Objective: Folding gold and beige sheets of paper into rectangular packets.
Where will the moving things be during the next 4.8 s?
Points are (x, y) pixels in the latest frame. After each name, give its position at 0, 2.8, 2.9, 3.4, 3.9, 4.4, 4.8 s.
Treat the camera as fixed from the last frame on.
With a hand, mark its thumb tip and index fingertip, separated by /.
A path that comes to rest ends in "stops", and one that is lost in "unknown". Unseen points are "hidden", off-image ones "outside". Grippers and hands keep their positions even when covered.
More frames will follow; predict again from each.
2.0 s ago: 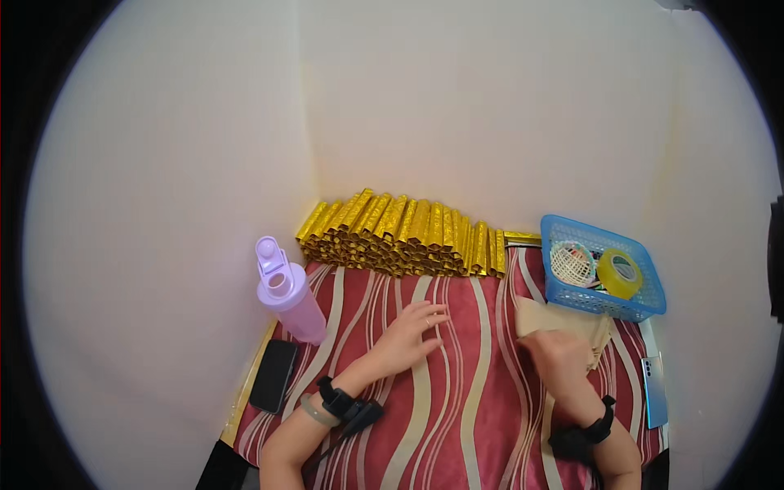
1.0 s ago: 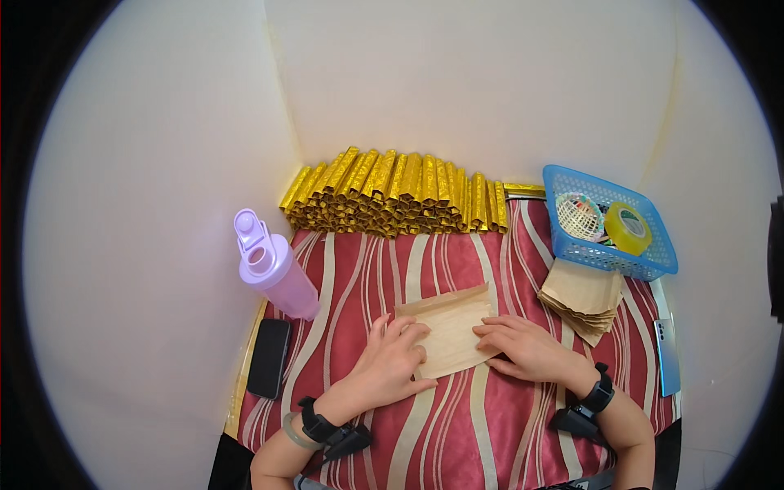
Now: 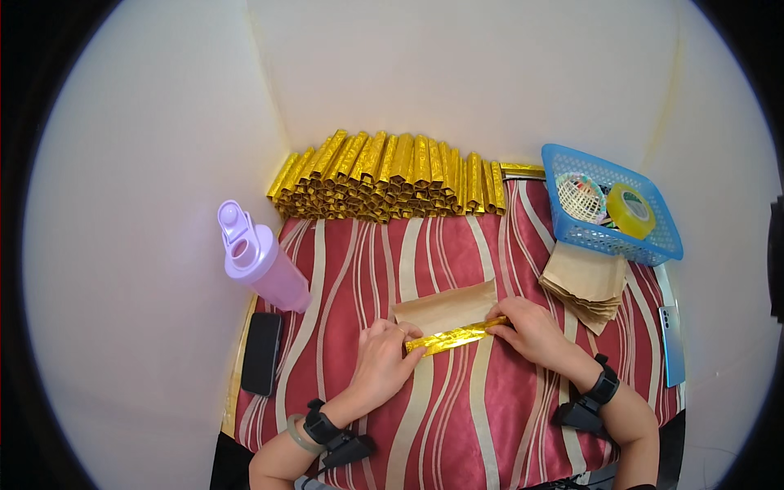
gold and beige paper sheet: (450, 320) (443, 353) stops
left hand: (422, 350)/(418, 337) (427, 364)/(434, 342) (430, 367)/(434, 342) (441, 392)/(433, 363) (433, 379)/(428, 368) (430, 379)/(429, 348) (425, 367)/(430, 354)
right hand: (491, 332)/(494, 319) (481, 369)/(470, 328) (483, 368)/(471, 327) (491, 365)/(487, 350) (480, 356)/(486, 343) (456, 397)/(442, 344) (481, 350)/(473, 317)

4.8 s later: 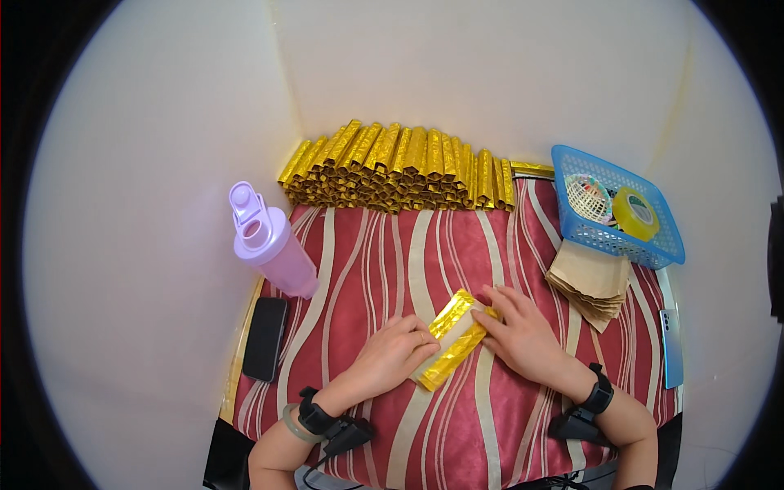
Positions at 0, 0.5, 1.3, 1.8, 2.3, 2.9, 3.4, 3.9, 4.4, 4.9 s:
gold and beige paper sheet: (451, 341) (457, 345) (458, 347) (456, 345) (449, 326) (447, 322) (448, 324) (460, 321) (449, 295) (482, 342)
left hand: (431, 357)/(436, 344) (439, 372)/(450, 357) (437, 388)/(444, 331) (438, 389)/(444, 376) (445, 382)/(442, 365) (440, 371)/(435, 364) (437, 372)/(435, 362) (411, 354)/(419, 342) (426, 340)/(419, 323) (429, 356)/(443, 327)
right hand: (486, 342)/(481, 309) (486, 340)/(480, 320) (485, 382)/(471, 317) (489, 390)/(485, 374) (488, 367)/(485, 359) (485, 362)/(484, 352) (491, 363)/(484, 356) (481, 397)/(472, 382) (466, 378)/(455, 339) (467, 403)/(455, 374)

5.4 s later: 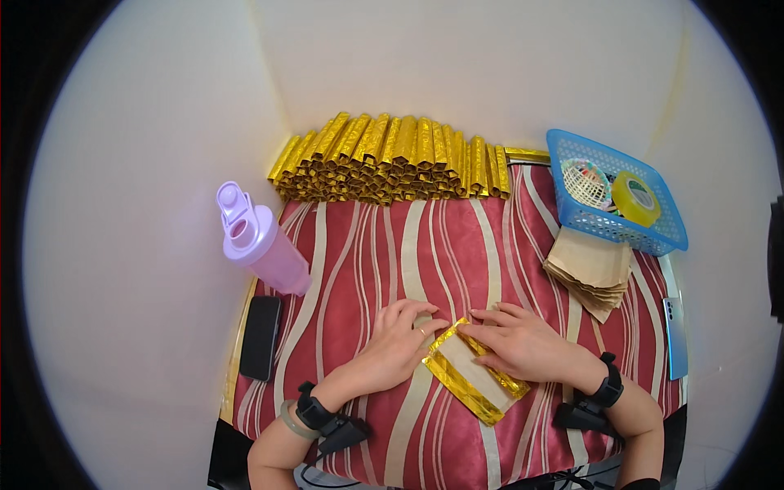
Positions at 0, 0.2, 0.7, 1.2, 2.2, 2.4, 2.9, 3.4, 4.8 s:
gold and beige paper sheet: (475, 371) (458, 362) (459, 360) (455, 347) (450, 349) (448, 348) (446, 343) (466, 325) (450, 310)
left hand: (424, 349)/(447, 324) (415, 329)/(430, 307) (418, 335)/(430, 329) (429, 348)/(426, 329) (442, 396)/(441, 377) (448, 408)/(448, 389) (442, 393)/(437, 386) (412, 335)/(410, 326) (403, 331)/(406, 295)
right hand: (479, 360)/(464, 327) (474, 359)/(459, 321) (474, 359)/(464, 312) (471, 355)/(458, 310) (493, 389)/(480, 358) (492, 387)/(485, 363) (490, 371)/(486, 362) (464, 394)/(448, 368) (496, 305)/(494, 268)

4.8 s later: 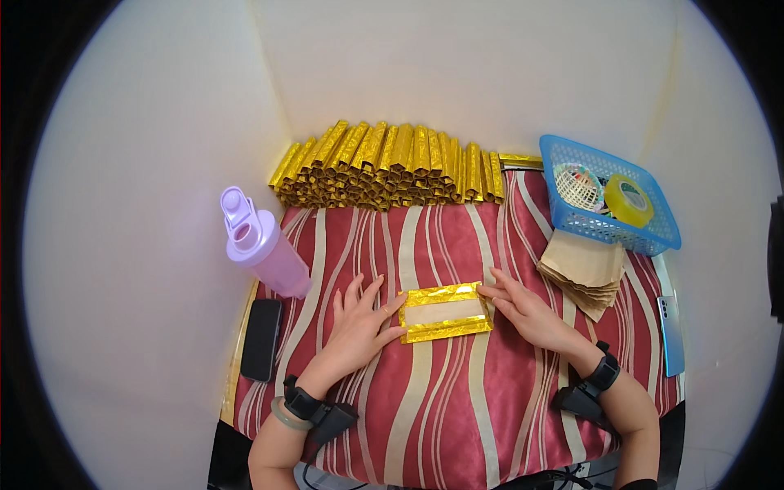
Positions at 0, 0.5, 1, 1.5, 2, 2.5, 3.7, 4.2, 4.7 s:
left hand: (400, 334)/(402, 298) (398, 336)/(403, 296) (402, 346)/(401, 296) (400, 351)/(390, 322) (403, 362)/(397, 348) (402, 355)/(396, 347) (411, 363)/(424, 348) (412, 357)/(421, 350) (407, 351)/(402, 343)
right hand: (489, 306)/(487, 271) (482, 323)/(482, 280) (478, 335)/(480, 299) (480, 344)/(484, 315) (482, 348)/(484, 333) (483, 340)/(482, 333) (467, 351)/(450, 347) (477, 343)/(482, 321) (477, 346)/(482, 334)

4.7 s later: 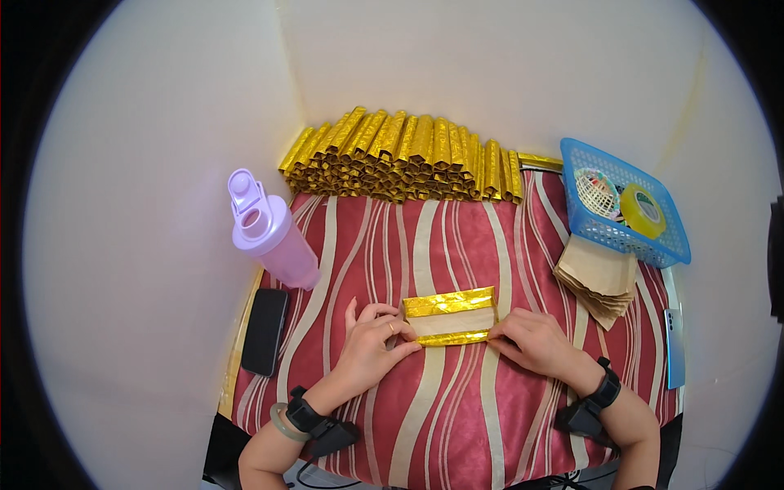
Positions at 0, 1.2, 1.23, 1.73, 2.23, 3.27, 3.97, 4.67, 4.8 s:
left hand: (417, 350)/(413, 340) (416, 344)/(407, 341) (416, 344)/(408, 340) (419, 353)/(413, 349) (419, 350)/(409, 346) (413, 353)/(422, 346) (418, 357)/(463, 345) stops
right hand: (490, 348)/(495, 336) (486, 340)/(486, 332) (485, 340)/(485, 332) (479, 343)/(488, 336) (476, 343)/(489, 336) (497, 341)/(506, 331) (503, 338)/(496, 329) (503, 366)/(489, 340) (504, 366)/(490, 340)

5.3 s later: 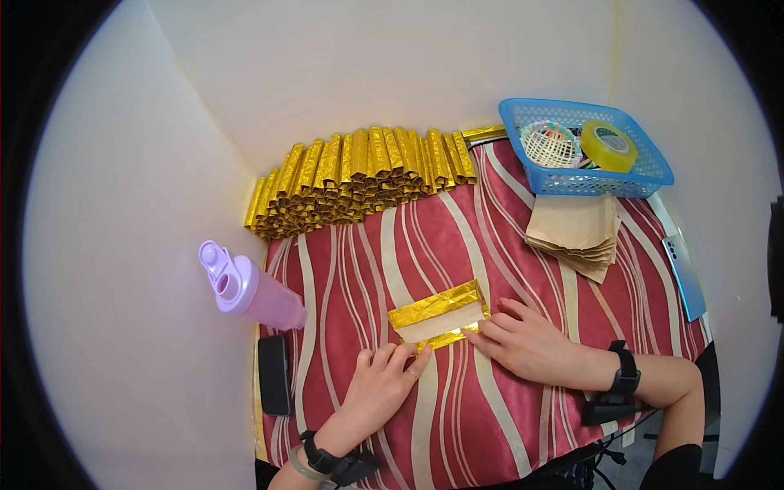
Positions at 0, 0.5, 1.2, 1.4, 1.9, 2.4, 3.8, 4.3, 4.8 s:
left hand: (404, 378)/(426, 350) (390, 378)/(415, 351) (399, 371)/(408, 358) (412, 361)/(412, 352) (407, 354)/(405, 348) (411, 355)/(405, 351) (401, 319)/(397, 312) (411, 333)/(405, 318) (405, 328)/(402, 317)
right hand: (495, 352)/(470, 329) (493, 349)/(466, 333) (506, 333)/(492, 318) (507, 331)/(494, 318) (502, 328)/(492, 318) (493, 324)/(493, 313) (481, 290)/(480, 282) stops

